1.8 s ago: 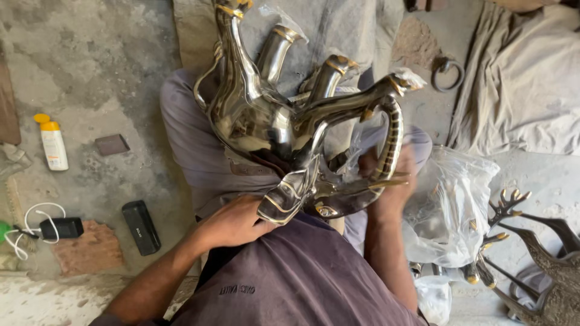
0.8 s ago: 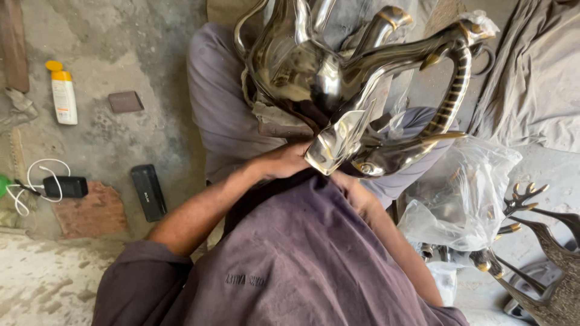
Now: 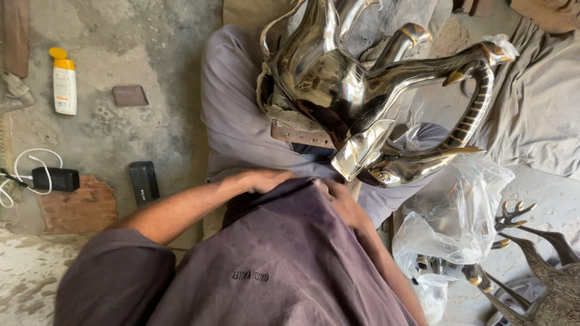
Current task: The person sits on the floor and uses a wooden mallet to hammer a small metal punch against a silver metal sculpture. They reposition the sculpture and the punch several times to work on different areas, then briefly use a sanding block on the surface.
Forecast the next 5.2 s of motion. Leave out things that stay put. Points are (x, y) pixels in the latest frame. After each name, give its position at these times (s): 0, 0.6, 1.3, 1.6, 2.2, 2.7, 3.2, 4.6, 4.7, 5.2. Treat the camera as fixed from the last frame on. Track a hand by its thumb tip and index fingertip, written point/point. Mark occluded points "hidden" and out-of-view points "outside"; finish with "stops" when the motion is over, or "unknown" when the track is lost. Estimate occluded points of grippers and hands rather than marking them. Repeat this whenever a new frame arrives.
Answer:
small metal punch: hidden hidden hidden hidden (284, 147) (293, 154) (275, 180) (251, 149) (248, 149) (275, 160)
left hand: (302, 181)/(307, 184) (297, 180)/(305, 181) (297, 193)/(311, 188) (280, 189)/(286, 185) (278, 158)/(278, 153) (287, 159)/(283, 163) (271, 191)/(287, 184) (255, 156)/(247, 145) (257, 155)/(248, 147) (276, 160)/(270, 154)
right hand: (317, 183)/(312, 183) (313, 182)/(307, 182) (324, 190)/(323, 194) (297, 172)/(301, 176) (315, 163)/(318, 158) (308, 166)/(307, 158) (309, 198)/(299, 195) (329, 155)/(333, 144) (323, 150)/(327, 139) (380, 178)/(391, 169)

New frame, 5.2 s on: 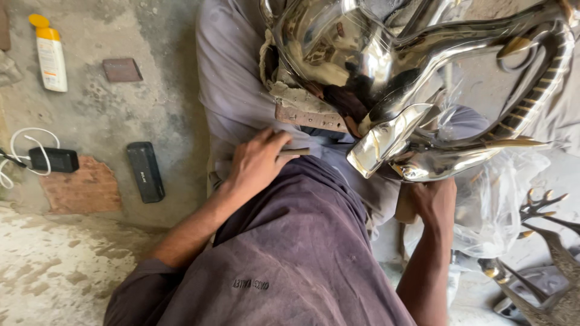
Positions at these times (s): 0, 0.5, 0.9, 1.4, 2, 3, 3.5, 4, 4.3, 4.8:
silver metal elephant sculpture: (381, 62) (381, 62) (381, 62) (375, 60) (397, 234) (356, 176) (395, 162) stops
small metal punch: (292, 152) (260, 112) (229, 92) outside (249, 204) (269, 147) (245, 123) (348, 112) (371, 121) (383, 126)
wooden mallet: (406, 204) (351, 159) (416, 201) (490, 192) (425, 309) (468, 164) (479, 168) (543, 157) (531, 149) (477, 120)
left hand: (293, 152)/(286, 145) (260, 128)/(256, 116) (244, 104)/(241, 91) outside (271, 205)/(262, 167) (283, 156)/(278, 150) (264, 126)/(252, 126) (364, 140)/(349, 121) (378, 146)/(369, 120) (383, 147)/(375, 123)
right hand: (407, 172)/(421, 163) (345, 132)/(363, 121) (435, 145)/(422, 146) (456, 202)/(479, 150) (461, 265)/(473, 244) (444, 164)/(443, 163) (454, 172)/(453, 173) (502, 190)/(537, 186) (509, 173)/(536, 151) (527, 138)/(520, 89)

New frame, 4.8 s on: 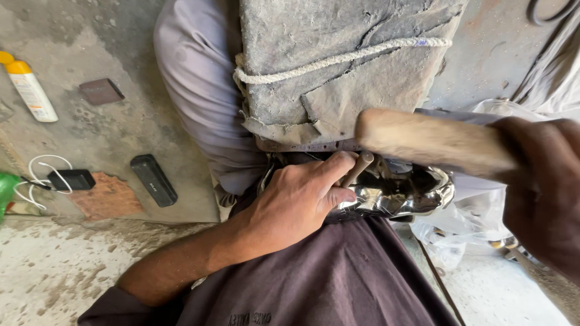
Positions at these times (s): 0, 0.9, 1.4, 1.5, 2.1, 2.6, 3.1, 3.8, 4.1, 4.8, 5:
small metal punch: (356, 171) (352, 174) (352, 173) (352, 169) (347, 174) (347, 172) (350, 174) (346, 173) (344, 173) (343, 172) (341, 178)
wooden mallet: (462, 149) (461, 159) (460, 157) (504, 128) (455, 157) (474, 156) (522, 140) (482, 141) (460, 146) (500, 137) (492, 143)
left hand: (357, 195)/(347, 168) (350, 194)/(344, 166) (348, 196)/(344, 167) (348, 196)/(342, 163) (342, 197)/(338, 167) (337, 199)/(336, 168) (332, 199)/(337, 171) (337, 199)/(335, 168) (334, 200)/(334, 168) (330, 199)/(331, 170) (330, 204)/(330, 172)
right hand: (514, 172)/(510, 119) (524, 177)/(514, 125) (517, 176)/(500, 127) (509, 170)/(511, 115) (507, 172)/(501, 125) (514, 168)/(494, 136) (519, 173)/(512, 137) (507, 164)/(505, 117) (502, 160)/(496, 117) (505, 164)/(497, 132) (504, 171)/(487, 129)

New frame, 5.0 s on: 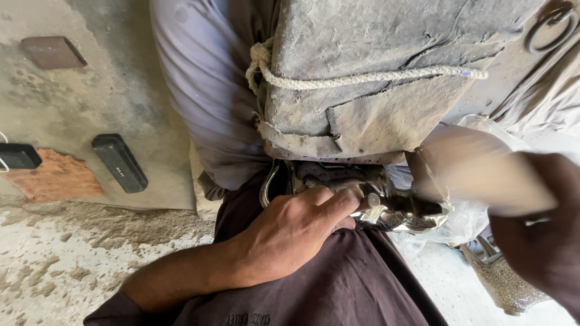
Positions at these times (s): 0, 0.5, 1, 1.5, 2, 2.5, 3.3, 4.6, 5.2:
small metal punch: (369, 202) (366, 194) (364, 192) (362, 192) (359, 193) (359, 196) (352, 189) (347, 190) (345, 191)
wooden mallet: (498, 177) (542, 149) (529, 158) (540, 157) (542, 144) (541, 140) (448, 172) (477, 161) (539, 125)
left hand: (353, 225)/(360, 196) (351, 219)/(355, 191) (352, 221)/(353, 191) (351, 222)/(353, 190) (347, 223)/(351, 187) (348, 222)/(350, 188) (346, 219)/(349, 170) (341, 218)/(341, 185) (338, 220)/(340, 182)
right hand: (503, 202)/(497, 164) (501, 186)/(504, 159) (511, 198)/(504, 160) (497, 189)/(494, 167) (492, 185)/(495, 155) (487, 178)/(486, 159) (482, 181)/(478, 155) (484, 174)/(496, 142) (481, 175)/(490, 144)

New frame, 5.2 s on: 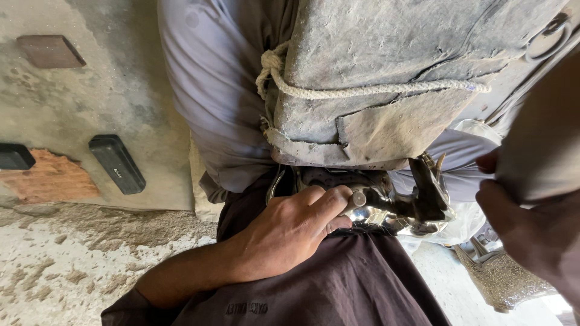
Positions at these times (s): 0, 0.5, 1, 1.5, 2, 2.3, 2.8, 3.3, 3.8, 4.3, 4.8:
small metal punch: (355, 200) (353, 202) (350, 202) (346, 203) (343, 203) (343, 208) (343, 207) (340, 208) (338, 205) (275, 164) (280, 160)
wooden mallet: (544, 140) (539, 143) (537, 145) (531, 150) (519, 163) (493, 177) (540, 155) (537, 165) (485, 177) (552, 175) (473, 212)
left hand: (348, 229)/(351, 192) (346, 229)/(350, 196) (345, 229)/(343, 197) (342, 228)/(340, 196) (341, 226)/(336, 195) (343, 230)/(337, 202) (343, 230)/(339, 203) (340, 229)/(336, 200) (338, 228)/(332, 199) (294, 180)/(283, 169) (298, 173)/(286, 152)
right hand: (487, 186)/(496, 157) (483, 182)/(497, 150) (482, 187)/(496, 154) (493, 189)/(498, 154) (484, 190)/(498, 151) (493, 188)/(476, 169) (484, 186)/(488, 163) (474, 190)/(489, 148) (468, 183)/(489, 141) (503, 182)/(533, 183) (470, 200)/(475, 195)

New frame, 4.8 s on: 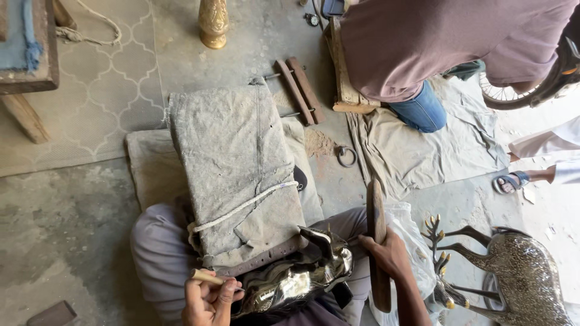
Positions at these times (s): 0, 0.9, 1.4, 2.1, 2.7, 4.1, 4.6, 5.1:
small metal punch: (212, 279) (235, 275) (241, 275) (243, 274) (243, 277) (247, 289) (241, 286) (237, 288)
wooden mallet: (378, 245) (351, 198) (279, 203) (289, 223) (290, 204) (282, 231) (273, 228) (290, 224)
left hand: (228, 280)/(215, 272) (251, 283)/(237, 281) (253, 285)/(241, 279) (254, 286)/(244, 274) (253, 286)/(242, 276) (257, 294)/(245, 289) (249, 294)/(241, 283) (246, 294)/(239, 282)
right hand: (363, 237)/(372, 235) (342, 235)/(354, 210) (295, 213)/(288, 192) (312, 214)/(290, 201) (307, 214)/(286, 194) (302, 213)/(281, 203) (297, 211)/(275, 201) (296, 213)/(281, 213)

